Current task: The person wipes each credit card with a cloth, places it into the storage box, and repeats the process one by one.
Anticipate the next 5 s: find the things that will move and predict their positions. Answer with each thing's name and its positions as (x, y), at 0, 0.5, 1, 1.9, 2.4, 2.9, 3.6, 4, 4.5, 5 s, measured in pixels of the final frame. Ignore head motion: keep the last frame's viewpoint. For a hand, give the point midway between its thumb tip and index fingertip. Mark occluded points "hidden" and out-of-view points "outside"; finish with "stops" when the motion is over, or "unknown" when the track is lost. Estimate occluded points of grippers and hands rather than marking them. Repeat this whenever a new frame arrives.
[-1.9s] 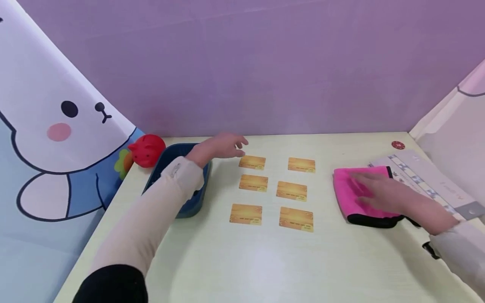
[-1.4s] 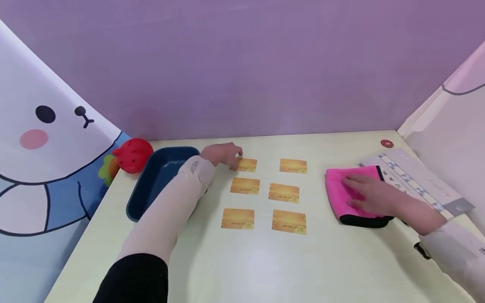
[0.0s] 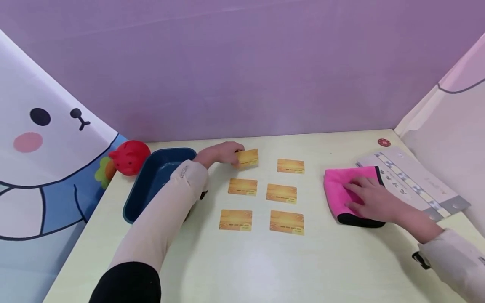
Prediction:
gold credit card: (246, 158) (260, 147) (259, 144) (265, 151) hidden hidden (260, 149) (258, 144) hidden hidden
pink cloth with black trim: (353, 195) (352, 195) (348, 189) (284, 148) (279, 151) (271, 151) (284, 144) (303, 130) (272, 149) (269, 151)
left hand: (238, 161) (251, 143) (248, 143) (261, 146) (263, 153) (253, 148) (248, 143) (243, 140) (257, 153) (255, 151)
right hand: (344, 196) (345, 197) (348, 184) (291, 149) (280, 154) (268, 162) (289, 147) (309, 131) (273, 153) (270, 159)

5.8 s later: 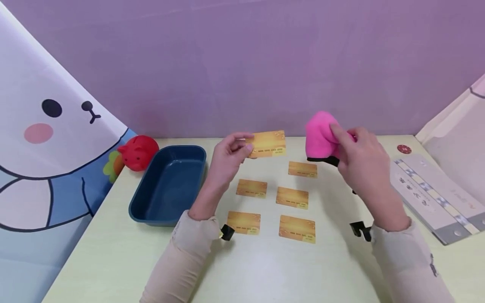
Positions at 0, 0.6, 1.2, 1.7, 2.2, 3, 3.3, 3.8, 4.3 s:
gold credit card: (266, 144) (268, 144) (267, 144) (273, 146) (275, 147) (278, 149) (272, 146) hidden hidden
pink cloth with black trim: (324, 138) (326, 136) (326, 135) (325, 129) (286, 149) (311, 148) (333, 132) (287, 149) (291, 151)
left hand: (251, 140) (257, 145) (255, 141) (258, 139) (268, 148) (262, 143) (256, 138) (270, 149) (272, 151)
right hand: (335, 138) (340, 135) (340, 132) (341, 128) (292, 154) (322, 144) (345, 132) (294, 155) (297, 159)

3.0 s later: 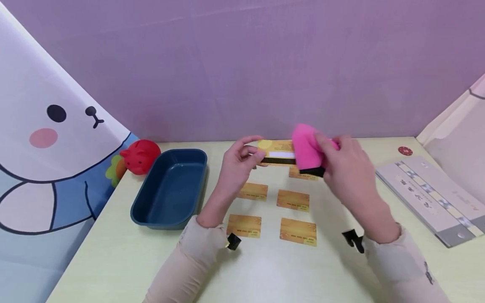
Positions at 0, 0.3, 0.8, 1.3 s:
pink cloth with black trim: (310, 150) (331, 134) (286, 151) (291, 153)
left hand: (262, 145) (256, 140) (270, 151) (272, 154)
right hand: (321, 146) (343, 133) (293, 157) (297, 161)

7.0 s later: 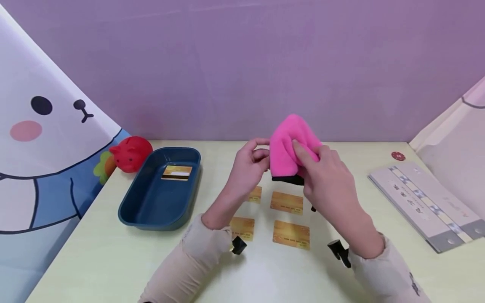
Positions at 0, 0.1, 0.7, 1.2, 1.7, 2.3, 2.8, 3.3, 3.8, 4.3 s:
gold credit card: hidden (273, 153) (280, 146) (278, 145) (276, 144) (273, 137) (271, 133) (274, 138) (277, 144) (281, 151)
pink cloth with black trim: (292, 147) (299, 145) (322, 123) (283, 148) (312, 139) (328, 129) (331, 125) (325, 126) (291, 145) (304, 144)
left hand: (272, 149) (271, 146) (266, 140) (271, 150) (263, 137) (263, 139) (261, 141) (260, 134) (276, 152) (275, 145)
right hand: (298, 157) (306, 151) (338, 131) (288, 158) (325, 140) (348, 132) (352, 129) (345, 130) (295, 153) (317, 144)

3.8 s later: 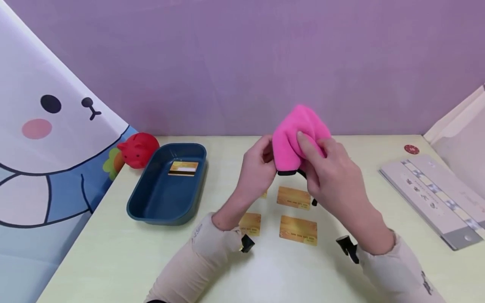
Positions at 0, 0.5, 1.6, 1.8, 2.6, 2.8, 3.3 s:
gold credit card: (283, 140) (287, 146) hidden hidden (287, 150) (287, 142) hidden
pink cloth with black trim: (297, 140) (311, 139) (295, 144) (297, 145) (312, 141) (325, 137) hidden
left hand: (282, 147) (280, 140) (278, 147) (279, 148) (280, 142) (271, 135) unknown
right hand: (301, 149) (325, 139) (295, 156) (298, 155) (326, 139) (334, 135) unknown

